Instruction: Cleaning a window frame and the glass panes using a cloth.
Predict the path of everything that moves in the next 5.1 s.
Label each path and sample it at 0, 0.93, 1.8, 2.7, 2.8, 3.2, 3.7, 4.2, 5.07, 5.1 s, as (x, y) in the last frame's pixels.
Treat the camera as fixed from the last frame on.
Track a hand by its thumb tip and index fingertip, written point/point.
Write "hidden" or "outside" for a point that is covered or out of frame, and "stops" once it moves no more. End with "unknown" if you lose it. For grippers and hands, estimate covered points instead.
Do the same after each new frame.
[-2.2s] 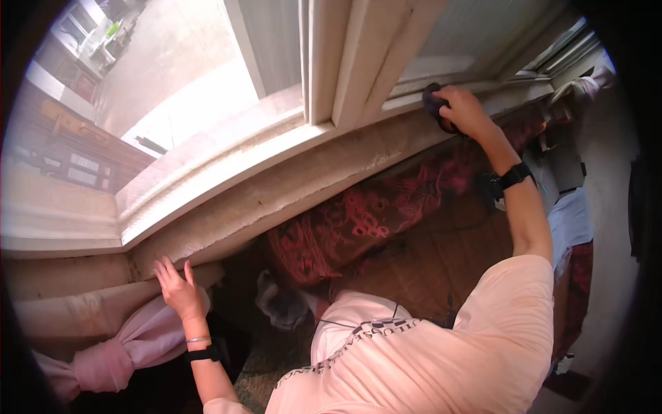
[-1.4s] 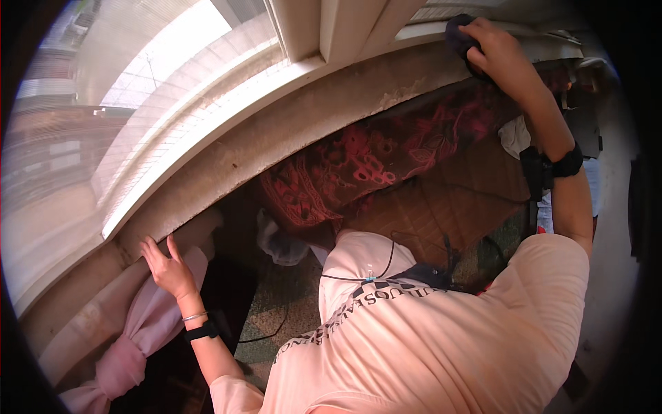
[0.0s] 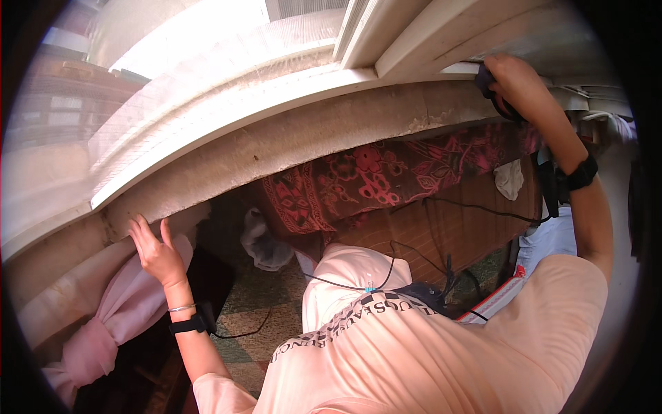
dark purple cleaning cloth: (490, 90) (493, 83) (502, 84) (522, 174) (514, 168) (492, 144) (499, 134) (494, 123) (482, 142) (482, 142)
red and brown floral sofa cover: (440, 160) (440, 160) (440, 160) (440, 160) (440, 160) (479, 158) (492, 159) (494, 155) (482, 149) (481, 148)
left hand: (162, 220)/(137, 213) (164, 210)/(137, 209) (159, 211)/(134, 208) (384, 152)/(382, 128) (381, 152)/(377, 128) (379, 158)/(372, 134) (379, 137)/(371, 135) (386, 134)/(375, 127) (416, 141)/(399, 133) (417, 142)/(400, 134)
right hand: (496, 84)/(494, 69) (488, 70)/(493, 63) (495, 70)/(488, 53) (522, 167)/(516, 157) (513, 152)/(510, 141) (488, 129)/(487, 110) (504, 121)/(507, 115) (502, 109)/(507, 105) (479, 127)/(476, 116) (478, 127)/(475, 117)

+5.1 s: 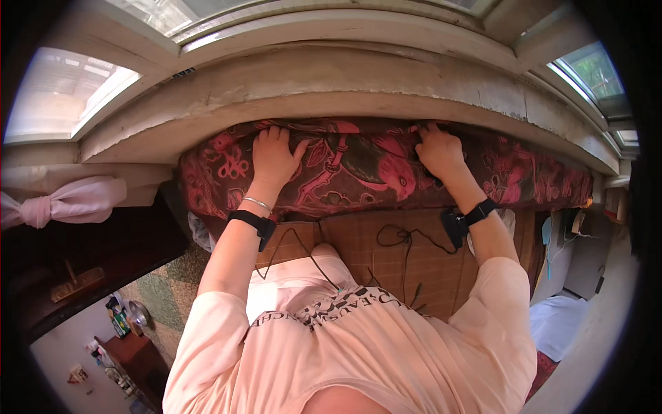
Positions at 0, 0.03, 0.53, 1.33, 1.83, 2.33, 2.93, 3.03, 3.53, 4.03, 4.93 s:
dark purple cleaning cloth: (425, 169) (425, 169) (428, 168) (428, 160) (418, 171) (429, 178) (497, 153) (518, 187) (528, 179) (510, 162) (546, 172)
red and brown floral sofa cover: (391, 166) (391, 165) (395, 166) (378, 171) (378, 180) (395, 166) (392, 158) (421, 177) (435, 164) (427, 170) (428, 175)
left hand: (303, 144)/(285, 132) (305, 145)/(286, 133) (343, 147)/(334, 128) (348, 154)/(343, 132) (341, 158)/(343, 136) (339, 151)/(342, 130) (389, 168)/(403, 143) (416, 185)/(432, 162) (401, 180)/(414, 154) (402, 178)/(416, 151) (381, 180)/(394, 151)
right hand: (422, 146)/(422, 132) (421, 146)/(423, 133) (425, 145)/(426, 129) (390, 147)/(389, 136) (382, 150)/(382, 139) (448, 153)/(448, 144) (508, 137)/(508, 150) (527, 174)/(529, 181) (548, 173)/(546, 169) (538, 167)/(532, 155) (566, 173)/(564, 166)

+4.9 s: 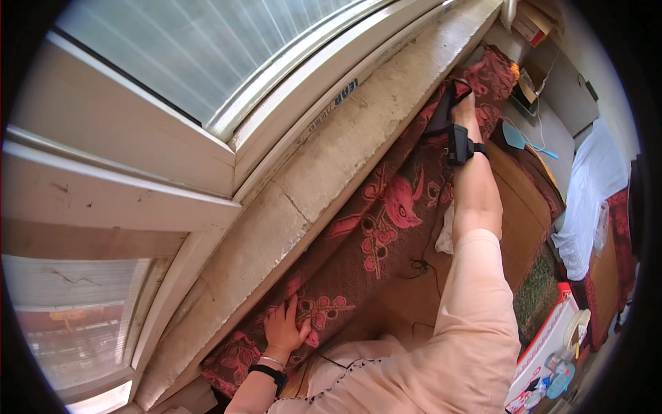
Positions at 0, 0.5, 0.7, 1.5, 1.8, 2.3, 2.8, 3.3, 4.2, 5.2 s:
dark purple cleaning cloth: (443, 110) (440, 98) (430, 117) (394, 197) (402, 197) (410, 198) (407, 187) (401, 184) (414, 174) (333, 246)
red and brown floral sofa cover: (346, 264) (331, 268) (330, 263) (332, 259) (335, 255) (345, 267) (350, 266) (342, 261) (327, 263) (298, 312)
left hand: (307, 321)/(292, 296) (300, 319)/(286, 294) (303, 318)/(289, 295) (302, 307)/(287, 286) (308, 310)/(292, 288) (312, 313)/(296, 290) (315, 313)/(299, 290) (309, 310)/(294, 289) (250, 345)/(227, 343) (258, 336)/(235, 331)
right hand: (457, 82)/(450, 78) (435, 73)/(430, 73) (442, 80)/(446, 80) (380, 186)/(387, 170) (385, 186)/(393, 171) (391, 186)/(398, 170) (396, 184)/(402, 169) (385, 180)/(392, 163) (392, 160)/(396, 152) (355, 223)/(324, 209)

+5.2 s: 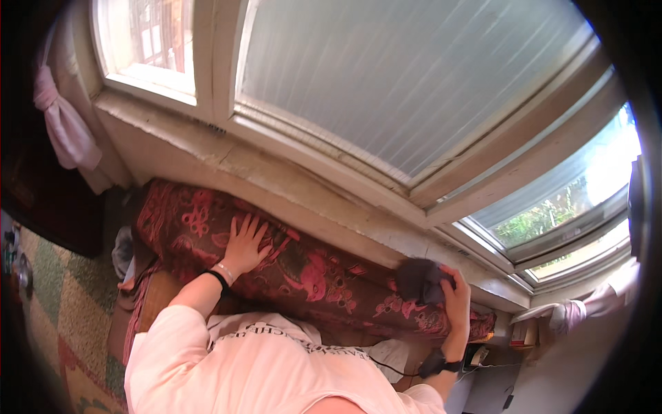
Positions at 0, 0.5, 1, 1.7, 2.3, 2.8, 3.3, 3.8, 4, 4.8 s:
dark purple cleaning cloth: (421, 280) (540, 89) (556, 40) (495, 14) outside hidden outside outside hidden hidden
right hand: (442, 283)/(442, 269) (584, 71)/(585, 53) unknown

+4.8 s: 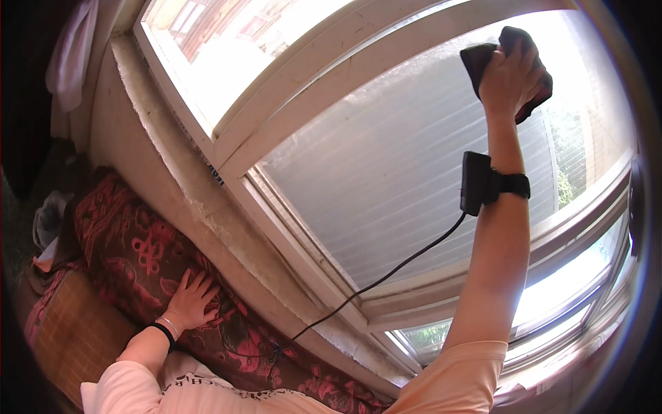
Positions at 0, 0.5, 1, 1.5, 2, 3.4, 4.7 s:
dark purple cleaning cloth: (506, 72) (449, 87) (381, 122) (307, 185) (414, 205) (477, 253) (566, 213)
right hand: (496, 49)/(518, 37) (430, 63)/(456, 49) (355, 112)/(379, 89) (294, 190)/(290, 164) (406, 211)/(401, 186) (460, 248)/(483, 234) (578, 209)/(595, 212)

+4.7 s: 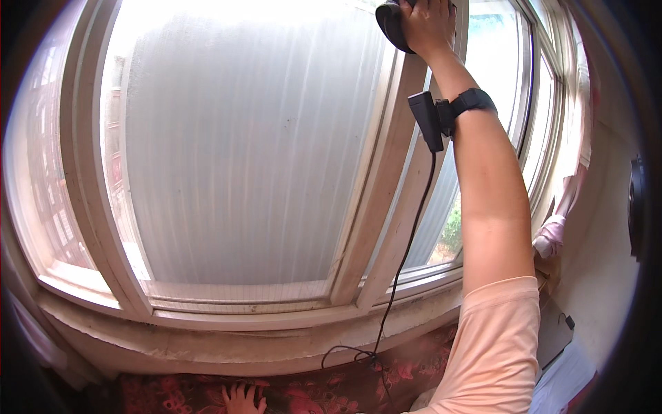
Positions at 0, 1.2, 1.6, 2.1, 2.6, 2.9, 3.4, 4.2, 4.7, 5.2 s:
dark purple cleaning cloth: (401, 21) (383, 131) (397, 161) (409, 49) (407, 80) (405, 98) (394, 146) (378, 235) (359, 274) (340, 323)
right hand: (405, 3)/outside (378, 131)/(395, 99) (394, 172)/(399, 137) (417, 33)/(451, 20) (420, 23)/(452, 7) (417, 60)/(450, 39) (406, 127)/(442, 95) (370, 235)/(383, 209) (358, 284)/(354, 260) (346, 319)/(341, 302)

